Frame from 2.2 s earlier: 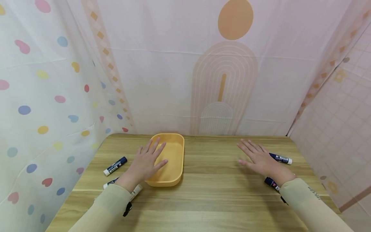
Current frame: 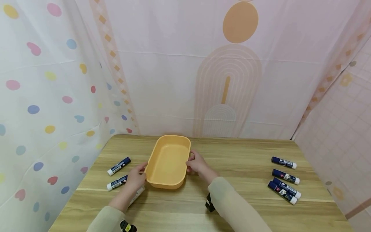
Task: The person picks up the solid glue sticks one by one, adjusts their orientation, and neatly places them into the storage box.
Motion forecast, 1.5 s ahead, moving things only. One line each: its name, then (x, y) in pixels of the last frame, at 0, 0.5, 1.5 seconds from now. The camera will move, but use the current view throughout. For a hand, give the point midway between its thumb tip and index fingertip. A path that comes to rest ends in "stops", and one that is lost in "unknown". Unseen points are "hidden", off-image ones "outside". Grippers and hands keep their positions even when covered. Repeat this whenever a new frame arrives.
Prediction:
left hand: (138, 168) (141, 165) (144, 176)
right hand: (179, 156) (186, 156) (186, 140)

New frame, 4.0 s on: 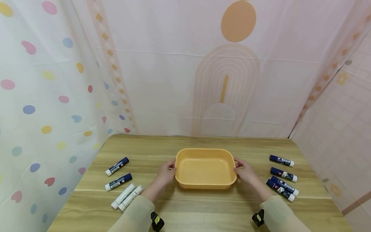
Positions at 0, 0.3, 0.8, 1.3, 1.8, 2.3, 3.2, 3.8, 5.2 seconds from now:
navy glue stick with colorful label: (281, 190) (281, 190) (281, 190) (281, 190) (281, 190) (278, 189) (278, 190) (270, 178) (215, 164)
right hand: (224, 163) (225, 163) (229, 161) (254, 179) (263, 185) (264, 185) (264, 184) (257, 173) (206, 157)

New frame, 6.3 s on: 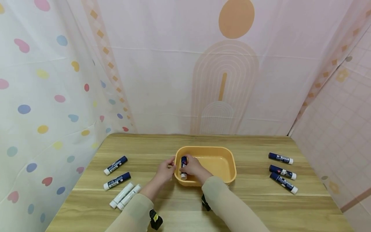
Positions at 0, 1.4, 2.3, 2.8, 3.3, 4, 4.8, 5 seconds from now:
navy glue stick with white lettering: (284, 183) (284, 183) (284, 183) (284, 183) (282, 182) (276, 176) (261, 170) (255, 168)
right hand: (173, 161) (192, 159) (253, 168) (267, 176) (269, 178) (261, 170) (248, 163) (243, 160)

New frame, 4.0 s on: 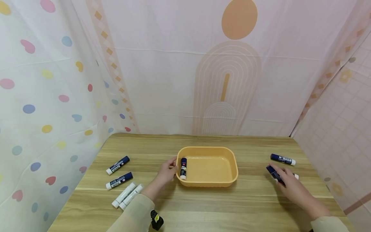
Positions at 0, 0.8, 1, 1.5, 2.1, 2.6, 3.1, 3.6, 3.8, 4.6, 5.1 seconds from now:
navy glue stick with white lettering: (278, 177) (263, 171) (257, 169) (233, 165) (210, 164) (196, 168) (191, 168) stops
right hand: (263, 171) (250, 164) (245, 161) (223, 158) (200, 158) (186, 162) (181, 163) (179, 164) (178, 164) (186, 161) (196, 162)

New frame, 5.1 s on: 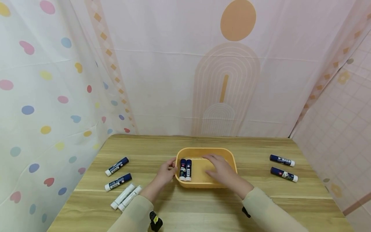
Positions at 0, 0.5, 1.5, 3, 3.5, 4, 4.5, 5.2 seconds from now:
navy glue stick with colorful label: (284, 174) (284, 174) (284, 174) (281, 169) (274, 167) (268, 166) (253, 165) (225, 161)
right hand: (195, 163) (215, 161) (261, 165) (267, 165) (259, 162) (254, 160) (241, 157) (214, 154)

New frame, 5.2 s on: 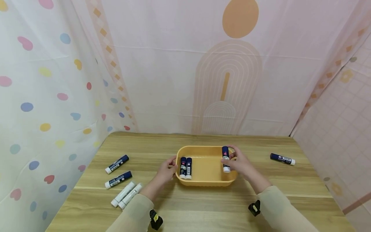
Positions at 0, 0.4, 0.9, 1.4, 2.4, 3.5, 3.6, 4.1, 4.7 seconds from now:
navy glue stick with colorful label: (226, 159) (212, 163) (203, 165) (198, 168) (194, 169) stops
right hand: (215, 152) (201, 156) (192, 159) (186, 163) (184, 162) (242, 150) (247, 150) (261, 154) (268, 156)

